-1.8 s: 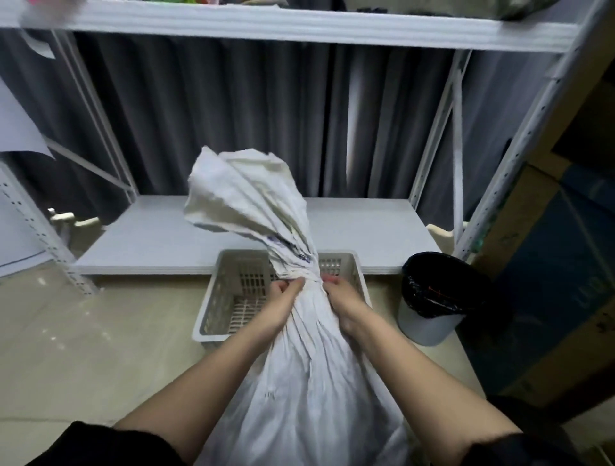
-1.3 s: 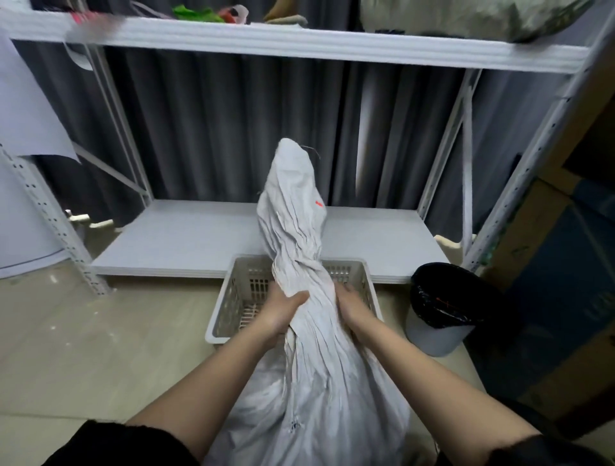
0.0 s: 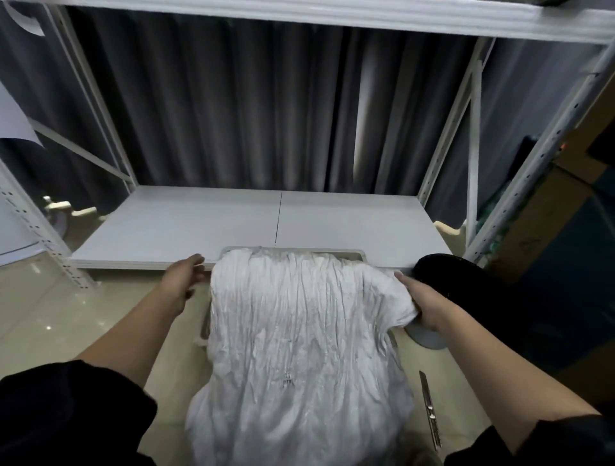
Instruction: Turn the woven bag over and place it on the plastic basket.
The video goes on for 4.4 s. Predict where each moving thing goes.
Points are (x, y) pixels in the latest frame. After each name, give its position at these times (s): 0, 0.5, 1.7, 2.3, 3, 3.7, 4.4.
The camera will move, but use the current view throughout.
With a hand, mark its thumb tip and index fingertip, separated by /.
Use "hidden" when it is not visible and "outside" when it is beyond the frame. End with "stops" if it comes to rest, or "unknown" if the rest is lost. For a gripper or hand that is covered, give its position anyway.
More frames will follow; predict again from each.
white woven bag with red print: (303, 360) (303, 366) (274, 356) (291, 385) (284, 403) (284, 409) (280, 365)
left hand: (205, 256)/(209, 264) (223, 301)/(220, 308) (176, 276)/(181, 278) (233, 303)/(235, 301) (253, 398)/(205, 367) (248, 319)/(239, 334) (274, 241)/(265, 235)
right hand: (393, 275)/(383, 287) (383, 291)/(383, 302) (373, 258)/(360, 246) (381, 293)/(382, 292) (360, 363)/(362, 368) (363, 315)/(378, 298) (321, 289)/(332, 283)

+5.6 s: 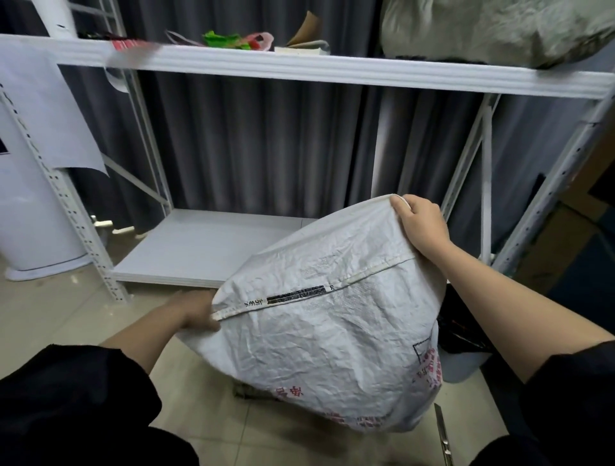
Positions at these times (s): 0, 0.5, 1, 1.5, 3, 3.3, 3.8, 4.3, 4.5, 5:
white woven bag with red print: (327, 317) (307, 284) (301, 241) (320, 239) (321, 281) (316, 287) (317, 292) (324, 293) (321, 291) (313, 310)
left hand: (219, 326)/(219, 301) (220, 167)/(214, 176) (212, 162)/(202, 159) (211, 131)/(202, 131) (264, 192)/(276, 219) (266, 264)/(275, 212) (261, 218)/(260, 212) (314, 225)/(306, 216) (299, 218)/(297, 214) (291, 273)/(283, 253)
right hand: (395, 194)/(406, 219) (371, 298)/(370, 266) (425, 164)/(402, 156) (446, 145)/(429, 133) (338, 240)/(352, 182) (356, 215)/(356, 216) (353, 250)/(344, 232) (352, 241)/(354, 232) (361, 231)/(362, 231) (337, 254)/(332, 240)

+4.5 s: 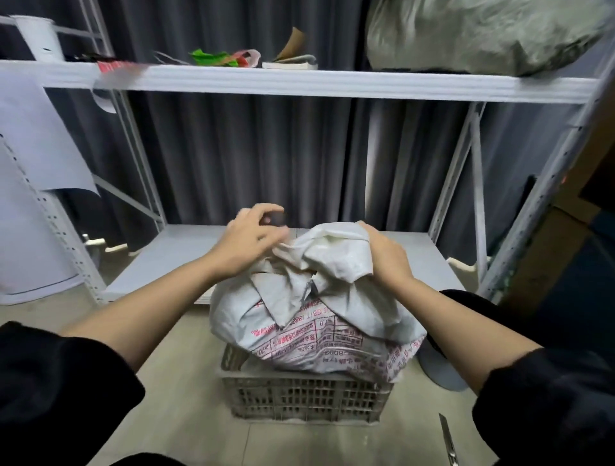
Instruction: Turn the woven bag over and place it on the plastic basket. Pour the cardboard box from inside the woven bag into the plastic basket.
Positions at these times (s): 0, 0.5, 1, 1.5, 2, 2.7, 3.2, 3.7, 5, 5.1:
white woven bag with red print: (317, 307) (310, 327) (317, 313) (313, 244) (323, 252) (318, 260) (322, 284) (309, 266) (328, 266) (326, 268)
left hand: (292, 234)/(290, 230) (287, 289)/(277, 269) (304, 274)/(303, 251) (226, 136)/(231, 132) (247, 148)/(249, 140) (258, 130)/(249, 152) (267, 209)/(266, 199) (264, 155)/(261, 138) (282, 166)/(271, 175) (282, 177)/(274, 181)
right hand: (355, 244)/(356, 245) (332, 269)/(327, 255) (363, 257)/(356, 248) (378, 144)/(372, 132) (365, 146)/(363, 140) (373, 155)/(372, 145) (341, 235)/(346, 212) (336, 200)/(356, 179) (383, 160)/(375, 150) (380, 167)/(375, 160)

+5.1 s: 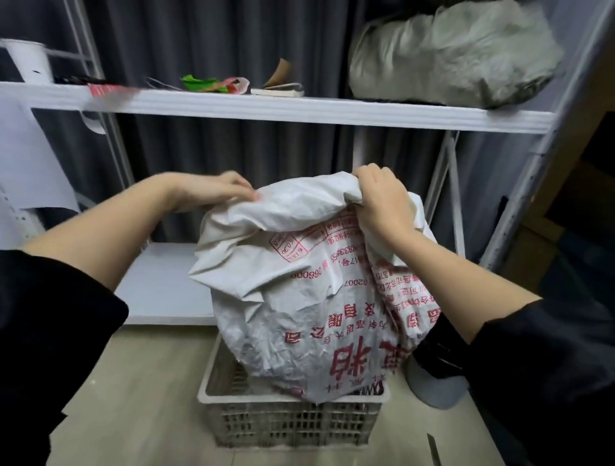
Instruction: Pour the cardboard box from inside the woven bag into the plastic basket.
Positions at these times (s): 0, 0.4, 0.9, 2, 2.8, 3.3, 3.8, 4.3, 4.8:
white woven bag with red print: (312, 288) (318, 301) (309, 308) (312, 259) (300, 258) (309, 283) (311, 296) (310, 304) (312, 268)
left hand: (269, 201)/(261, 203) (284, 249)/(281, 232) (273, 240)/(269, 237) (240, 176)/(242, 156) (240, 164)/(243, 145) (287, 214)/(267, 184) (278, 232)/(277, 226) (286, 250)/(276, 234) (244, 187)/(247, 174)
right hand: (362, 191)/(357, 184) (346, 215)/(342, 194) (352, 275)/(349, 242) (360, 182)/(358, 154) (353, 183)/(350, 147) (369, 212)/(360, 183) (348, 216)/(358, 186) (349, 277)/(355, 251) (362, 192)/(364, 165)

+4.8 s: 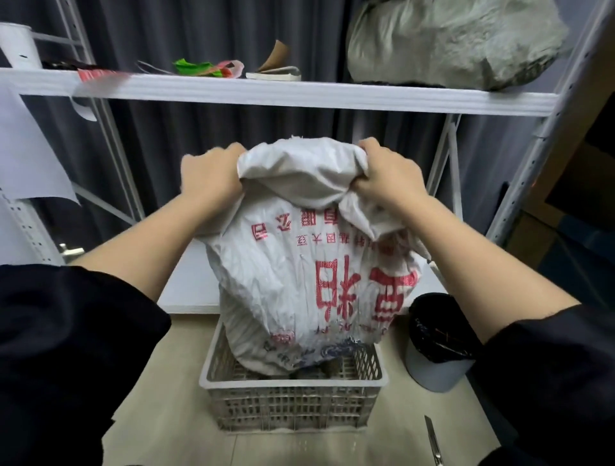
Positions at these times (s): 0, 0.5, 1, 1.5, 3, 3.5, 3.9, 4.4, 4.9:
white woven bag with red print: (309, 255) (308, 234) (312, 238) (304, 231) (306, 295) (319, 275) (310, 257) (295, 215) (295, 217)
left hand: (239, 173)/(242, 159) (235, 133)/(234, 114) (233, 144)/(236, 114) (219, 138)/(219, 102) (267, 219)/(263, 211) (269, 247)/(258, 229) (263, 192)/(246, 184) (236, 156)/(223, 144) (232, 157)/(219, 139)
right hand: (359, 177)/(362, 149) (361, 149)/(365, 121) (376, 158)/(374, 134) (365, 152)/(363, 130) (346, 291)/(340, 233) (379, 202)/(374, 195) (387, 175)/(382, 163) (382, 140)/(378, 116) (386, 149)/(382, 129)

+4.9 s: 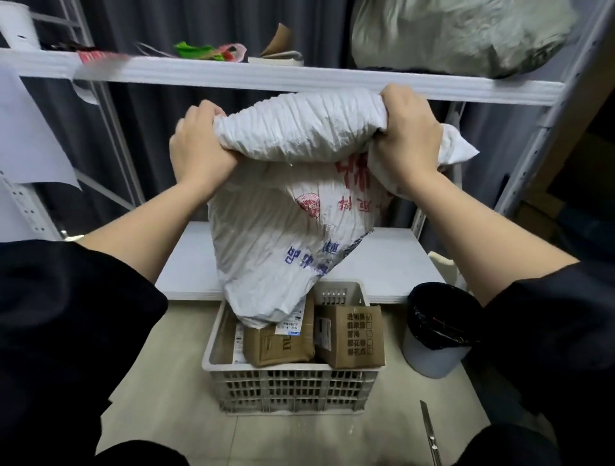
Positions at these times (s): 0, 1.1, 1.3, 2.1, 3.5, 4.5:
white woven bag with red print: (298, 202) (286, 187) (275, 209) (217, 251) (302, 300) (296, 298)
left hand: (236, 141)/(223, 123) (225, 132)/(147, 20) (188, 91)/(151, 43) (73, 74)/(76, 77) (220, 158)/(221, 137) (235, 159)/(219, 122)
right hand: (389, 134)/(386, 113) (434, 104)/(433, 93) (409, 105)/(416, 108) (420, 107)/(408, 112) (357, 188)/(351, 196) (389, 138)/(384, 135)

